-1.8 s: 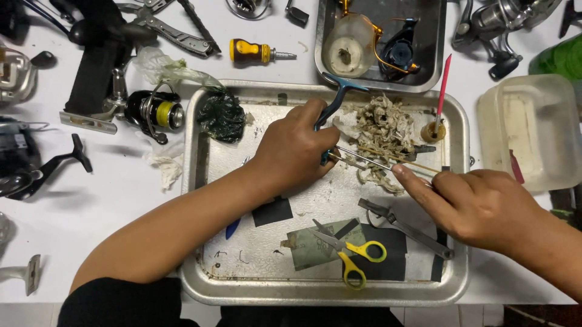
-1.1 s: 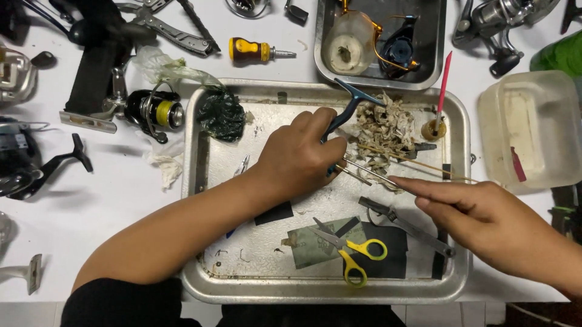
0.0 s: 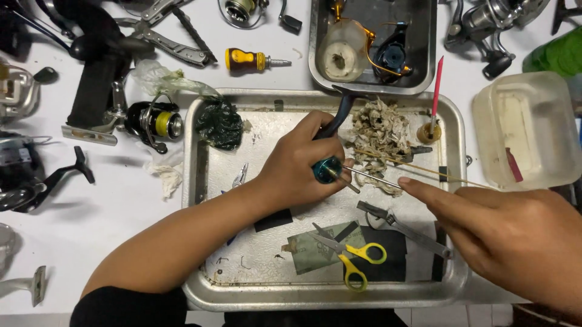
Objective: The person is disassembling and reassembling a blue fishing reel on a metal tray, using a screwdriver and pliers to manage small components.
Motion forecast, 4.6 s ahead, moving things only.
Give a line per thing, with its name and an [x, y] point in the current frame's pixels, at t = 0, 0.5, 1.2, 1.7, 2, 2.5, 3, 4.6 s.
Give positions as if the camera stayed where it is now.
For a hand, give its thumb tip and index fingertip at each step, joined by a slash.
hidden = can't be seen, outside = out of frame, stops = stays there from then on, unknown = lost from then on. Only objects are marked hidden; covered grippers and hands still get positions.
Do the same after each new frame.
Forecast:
blue fishing reel body: [329, 153] [324, 149] [322, 142] [328, 131] [307, 127] [306, 128] [317, 143] [317, 136]
long thin red-handled screwdriver: [395, 185] [400, 172] [405, 171] [368, 209] [360, 214] stops
stubby yellow screwdriver: [254, 61] [254, 61] [254, 61] [254, 61] [254, 61] [254, 61] [254, 61] [427, 53]
left hand: [347, 167]/[342, 162] [354, 161]/[337, 162] [355, 159]/[337, 154] [329, 137]/[344, 142] [308, 126]/[323, 141] [307, 121]/[319, 145] [312, 125]/[328, 157] [341, 169]/[321, 153]
right hand: [451, 215]/[406, 181] [450, 204]/[417, 173] [447, 214]/[419, 169] [402, 229]/[391, 191] outside [526, 154]/[522, 164] [482, 93]/[510, 103] [413, 53]/[432, 65]

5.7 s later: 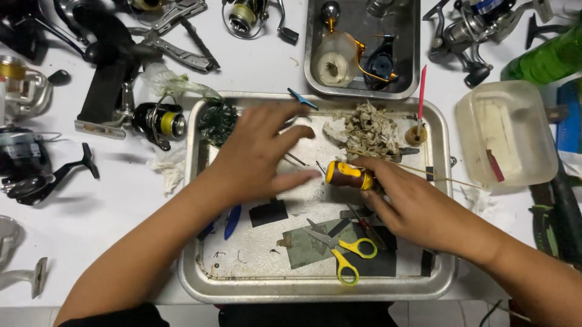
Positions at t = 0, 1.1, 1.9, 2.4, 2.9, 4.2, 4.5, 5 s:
blue fishing reel body: [289, 120] [270, 133] [270, 133] [270, 133] [270, 133] [292, 147] [303, 165] [304, 172]
stubby yellow screwdriver: [356, 176] [344, 192] [346, 175] [350, 187] [367, 189] [397, 179] [399, 181] [361, 195]
left hand: [317, 177]/[310, 136] [351, 204]/[349, 193] [355, 183]/[359, 163] [358, 192]/[364, 177] [374, 206]/[378, 172] [300, 183]/[304, 150] [316, 191]/[321, 165] [318, 199]/[313, 178]
right hand: [366, 196]/[353, 164] [376, 209]/[370, 204] [374, 183]/[373, 173] [368, 204]/[368, 188] [386, 204]/[388, 184] [382, 197]/[374, 165] [387, 193]/[373, 163] [351, 206]/[342, 185]

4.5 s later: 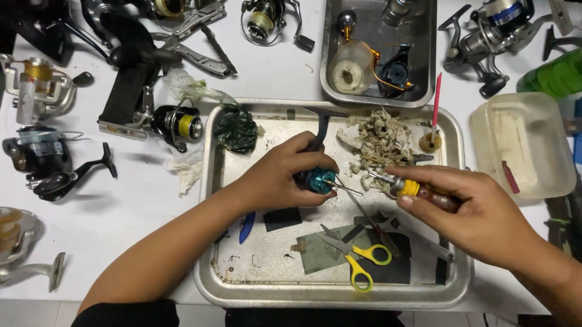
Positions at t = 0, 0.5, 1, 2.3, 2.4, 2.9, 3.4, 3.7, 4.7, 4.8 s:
blue fishing reel body: [318, 171] [318, 178] [319, 183] [321, 193] [319, 191] [319, 191] [318, 190] [314, 187] [309, 185] [309, 185]
stubby yellow screwdriver: [416, 190] [376, 203] [374, 204] [370, 214] [368, 211] [371, 219] [370, 220] [386, 212] [373, 205] [372, 206]
left hand: [330, 197]/[336, 172] [332, 205]/[327, 184] [331, 211]/[327, 187] [336, 218]/[329, 203] [334, 217]/[328, 200] [335, 217]/[329, 196] [337, 221]/[329, 194] [334, 214]/[328, 189] [330, 207]/[335, 195] [331, 209]/[333, 196]
right hand: [403, 202]/[388, 172] [366, 214]/[357, 192] [363, 213]/[349, 195] [357, 228]/[345, 207] [357, 223]/[343, 204] [365, 228]/[344, 209] [363, 231]/[347, 201] [374, 226]/[362, 193] [354, 209]/[354, 200] [357, 208]/[355, 199]

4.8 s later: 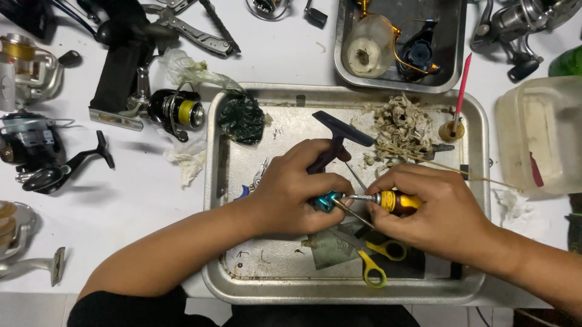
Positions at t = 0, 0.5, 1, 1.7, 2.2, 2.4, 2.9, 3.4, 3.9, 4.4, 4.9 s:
blue fishing reel body: [323, 180] [322, 184] [325, 183] [325, 183] [320, 169] [321, 167] [321, 169] [319, 168] [321, 172] [321, 171] [322, 188]
stubby yellow screwdriver: [391, 202] [394, 205] [399, 204] [404, 207] [436, 194] [452, 177] [427, 175] [403, 189] [403, 190] [410, 196] [400, 216]
left hand: [346, 205]/[348, 191] [351, 207]/[348, 195] [353, 206]/[350, 191] [353, 205]/[350, 194] [351, 199]/[344, 168] [347, 196]/[341, 163] [343, 197]/[342, 163] [341, 200]/[331, 124] [344, 215]/[336, 123] [339, 207]/[342, 156] [339, 224]/[346, 199]
right hand: [374, 204]/[372, 194] [376, 209]/[375, 197] [381, 207]/[380, 194] [387, 209]/[386, 197] [416, 207]/[406, 189] [431, 186]/[426, 171] [414, 193]/[402, 160] [391, 204]/[377, 174] [390, 202]/[376, 181] [395, 209]/[379, 183] [386, 224]/[364, 207]

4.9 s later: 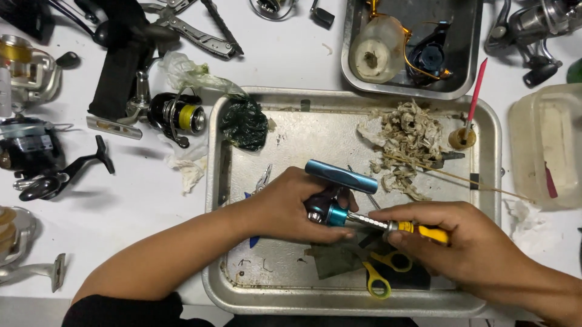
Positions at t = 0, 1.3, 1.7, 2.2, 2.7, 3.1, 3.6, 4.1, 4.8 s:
blue fishing reel body: [327, 200] [317, 212] [315, 212] [313, 209] [311, 206] [311, 205] [312, 204] [310, 197] [309, 207]
stubby yellow screwdriver: [407, 229] [386, 236] [384, 236] [381, 234] [382, 227] [386, 223] [386, 227] [380, 228] [394, 235]
left hand: [344, 239]/[352, 212] [343, 229]/[324, 224] [341, 228]/[323, 224] [338, 227]/[342, 211] [335, 230]/[331, 217] [337, 227]/[340, 208] [338, 231]/[314, 219] [336, 218]/[339, 198] [335, 233]/[332, 214]
right hand: [393, 238]/[370, 218] [376, 245]/[356, 221] [377, 242]/[354, 219] [378, 239]/[356, 220] [377, 233]/[358, 216] [377, 237]/[357, 220] [371, 244]/[356, 221] [381, 239]/[356, 209] [372, 237]/[343, 220]

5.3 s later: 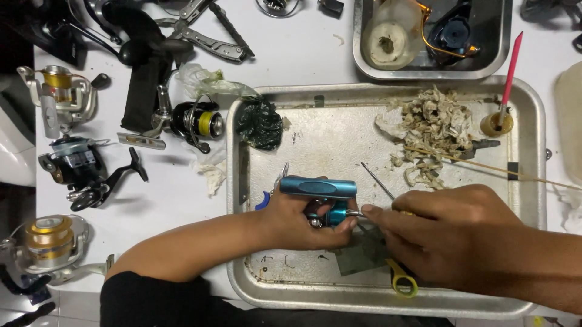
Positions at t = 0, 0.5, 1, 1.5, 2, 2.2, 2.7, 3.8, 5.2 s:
blue fishing reel body: [326, 207] [318, 199] [303, 162] [301, 167] [303, 170] [300, 170] [290, 167] [330, 158] [347, 159]
stubby yellow screwdriver: [400, 217] [398, 207] [467, 194] [432, 206] [420, 210] [420, 211] [417, 213] [408, 149] [433, 151]
left hand: [351, 228]/[347, 210] [349, 216]/[354, 200] [304, 144]/[302, 145] [304, 143]/[312, 143] [306, 145]/[319, 145] [302, 143]/[316, 148] [290, 136]/[307, 153] [326, 127]/[332, 119] [361, 187]/[363, 142]
right hand: [386, 232]/[367, 216] [390, 217]/[367, 206] [432, 200]/[416, 164] [407, 215]/[391, 188] [397, 218]/[382, 191] [399, 219]/[383, 193] [397, 221]/[381, 198] [377, 167]/[386, 137] [406, 170]/[406, 140]

